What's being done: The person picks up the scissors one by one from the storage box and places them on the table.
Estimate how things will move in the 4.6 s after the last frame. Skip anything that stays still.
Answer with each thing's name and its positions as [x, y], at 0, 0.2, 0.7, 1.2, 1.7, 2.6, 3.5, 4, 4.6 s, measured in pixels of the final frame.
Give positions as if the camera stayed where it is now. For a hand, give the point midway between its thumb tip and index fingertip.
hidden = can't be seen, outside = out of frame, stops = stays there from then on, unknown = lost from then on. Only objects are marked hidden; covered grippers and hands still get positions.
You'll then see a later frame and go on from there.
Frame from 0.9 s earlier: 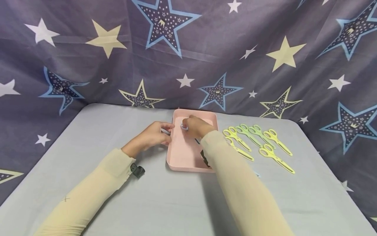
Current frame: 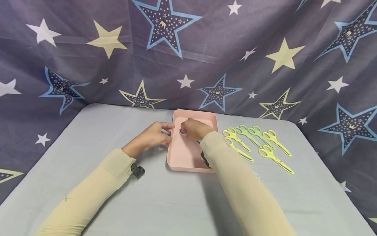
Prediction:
light blue scissors: [185, 132] [185, 131] [186, 127] [200, 121] [221, 123] [254, 149] [260, 163] stops

